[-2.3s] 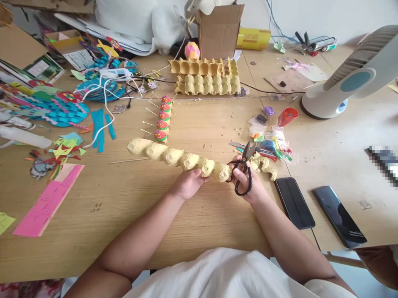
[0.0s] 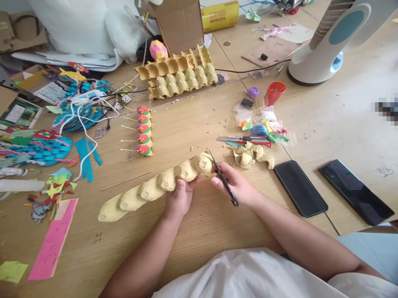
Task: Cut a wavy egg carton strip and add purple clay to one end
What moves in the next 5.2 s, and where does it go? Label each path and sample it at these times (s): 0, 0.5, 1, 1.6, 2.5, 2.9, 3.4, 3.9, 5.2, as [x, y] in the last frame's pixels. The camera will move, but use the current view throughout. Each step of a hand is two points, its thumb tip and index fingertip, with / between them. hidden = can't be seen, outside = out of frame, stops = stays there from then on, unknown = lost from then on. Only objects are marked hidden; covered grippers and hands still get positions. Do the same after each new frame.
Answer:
yellow egg carton strip: [159, 184] [158, 187] [158, 185] [158, 184] [155, 184] [152, 188] [152, 188] [152, 185] [147, 185]
left hand: [181, 177]/[185, 167] [183, 179]/[186, 168] [183, 176]/[186, 167] [173, 178]/[183, 166] [174, 176]/[179, 164] [177, 179]/[181, 165] [179, 178]/[179, 164] [172, 175]/[178, 166] [169, 179]/[172, 166]
right hand: [208, 182]/[212, 175] [209, 181]/[214, 177] [209, 178]/[216, 179] [207, 180]/[214, 180] [208, 184]/[213, 181] [207, 184]/[214, 182] [207, 181]/[216, 181] [209, 176]/[218, 179] [206, 185]/[217, 187]

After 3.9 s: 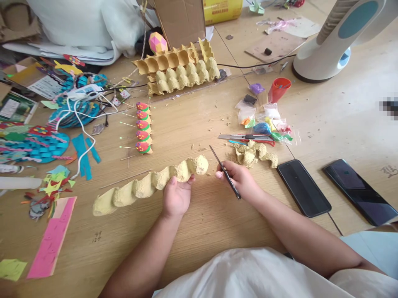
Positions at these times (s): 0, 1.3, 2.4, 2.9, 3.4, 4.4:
yellow egg carton strip: [152, 184] [147, 184] [141, 190] [149, 182] [163, 179] [181, 173]
black-handled scissors: [225, 171] [221, 180] [222, 181] [222, 174] [229, 167] [239, 160]
left hand: [172, 174]/[179, 165] [170, 178]/[173, 165] [172, 182]/[168, 163] [164, 176]/[175, 171] [169, 173]/[184, 173] [190, 178]/[212, 179]
right hand: [211, 176]/[219, 178] [208, 184]/[218, 186] [209, 187]/[220, 187] [209, 178]/[220, 181] [210, 182]/[218, 168] [220, 170]/[228, 159]

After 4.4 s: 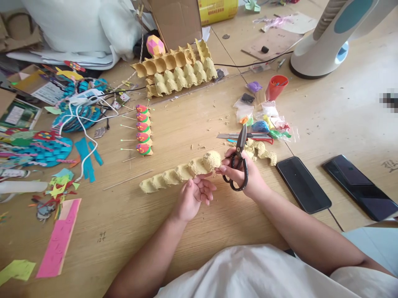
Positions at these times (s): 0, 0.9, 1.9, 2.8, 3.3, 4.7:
yellow egg carton strip: [180, 173] [175, 179] [170, 181] [166, 181] [170, 182] [176, 181]
black-handled scissors: [238, 158] [229, 163] [219, 179] [218, 176] [213, 186] [215, 185]
left hand: [190, 178]/[211, 178] [202, 182]/[198, 167] [191, 180]/[193, 169] [189, 179]/[189, 166] [192, 179]/[185, 168] [195, 182]/[194, 171]
right hand: [218, 169]/[227, 158] [214, 180]/[219, 168] [206, 187]/[209, 175] [208, 184]/[208, 171] [205, 194]/[204, 185] [204, 195]/[207, 182]

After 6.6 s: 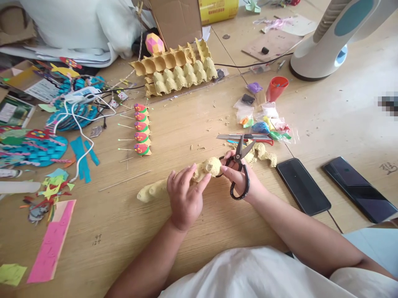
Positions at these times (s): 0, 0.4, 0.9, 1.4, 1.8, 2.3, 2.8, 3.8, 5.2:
yellow egg carton strip: [179, 180] [179, 179] [175, 178] [175, 178] [190, 170] [163, 166] [181, 167] [187, 176] [188, 173]
black-handled scissors: [239, 162] [239, 162] [235, 165] [235, 165] [249, 156] [228, 182] [221, 173] [215, 177] [215, 175]
left hand: [197, 184]/[209, 177] [207, 195]/[215, 191] [210, 190]/[206, 189] [209, 191]/[209, 191] [212, 190]/[214, 183] [166, 173]/[180, 161] [176, 175]/[186, 165] [179, 177]/[192, 190] [180, 176]/[195, 175]
right hand: [220, 166]/[226, 158] [221, 168]/[227, 157] [215, 177]/[223, 165] [216, 177]/[223, 164] [234, 158]/[237, 151] [213, 194]/[217, 183] [212, 181]/[217, 165] [213, 185]/[210, 172] [212, 183]/[211, 169]

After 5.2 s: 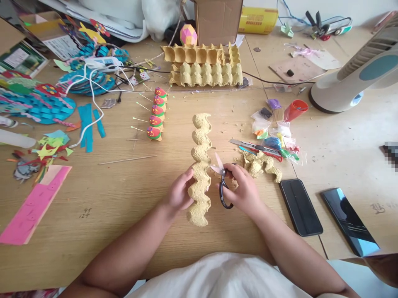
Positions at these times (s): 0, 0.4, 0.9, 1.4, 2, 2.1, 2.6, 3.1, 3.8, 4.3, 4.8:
yellow egg carton strip: [200, 169] [201, 166] [200, 165] [196, 157] [196, 161] [198, 161] [198, 162] [198, 163] [198, 162] [197, 166] [212, 170]
black-handled scissors: [223, 177] [218, 181] [219, 181] [224, 181] [220, 182] [220, 182] [217, 181] [218, 182] [219, 183] [225, 181] [233, 176]
left hand: [193, 169]/[205, 173] [197, 169]/[206, 163] [197, 170]/[205, 163] [195, 174]/[200, 158] [193, 171]/[202, 160] [194, 171]/[203, 160] [193, 169]/[205, 161] [194, 172]/[205, 162] [194, 172]/[203, 160] [190, 168]/[207, 164] [210, 180]/[218, 167]

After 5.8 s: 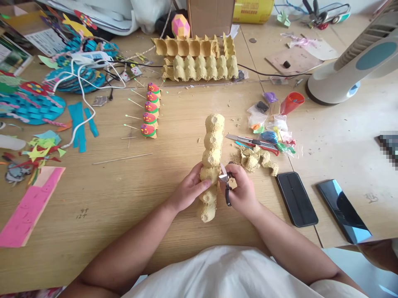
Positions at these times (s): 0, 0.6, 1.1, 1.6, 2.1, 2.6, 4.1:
yellow egg carton strip: [211, 167] [203, 168] [209, 171] [211, 173] [211, 172] [201, 169] [205, 172]
black-handled scissors: [226, 181] [238, 164] [226, 181] [223, 184] [227, 178] [241, 162] [228, 159]
left hand: [211, 179]/[214, 163] [198, 170]/[209, 164] [207, 174]/[214, 165] [209, 178]/[214, 165] [209, 177]/[215, 165] [193, 168]/[204, 173] [198, 179]/[211, 166]
right hand: [223, 182]/[222, 174] [227, 166]/[234, 159] [224, 179]/[220, 174] [227, 182]/[217, 175] [224, 179]/[222, 170] [231, 163]/[238, 156] [230, 167]/[228, 152]

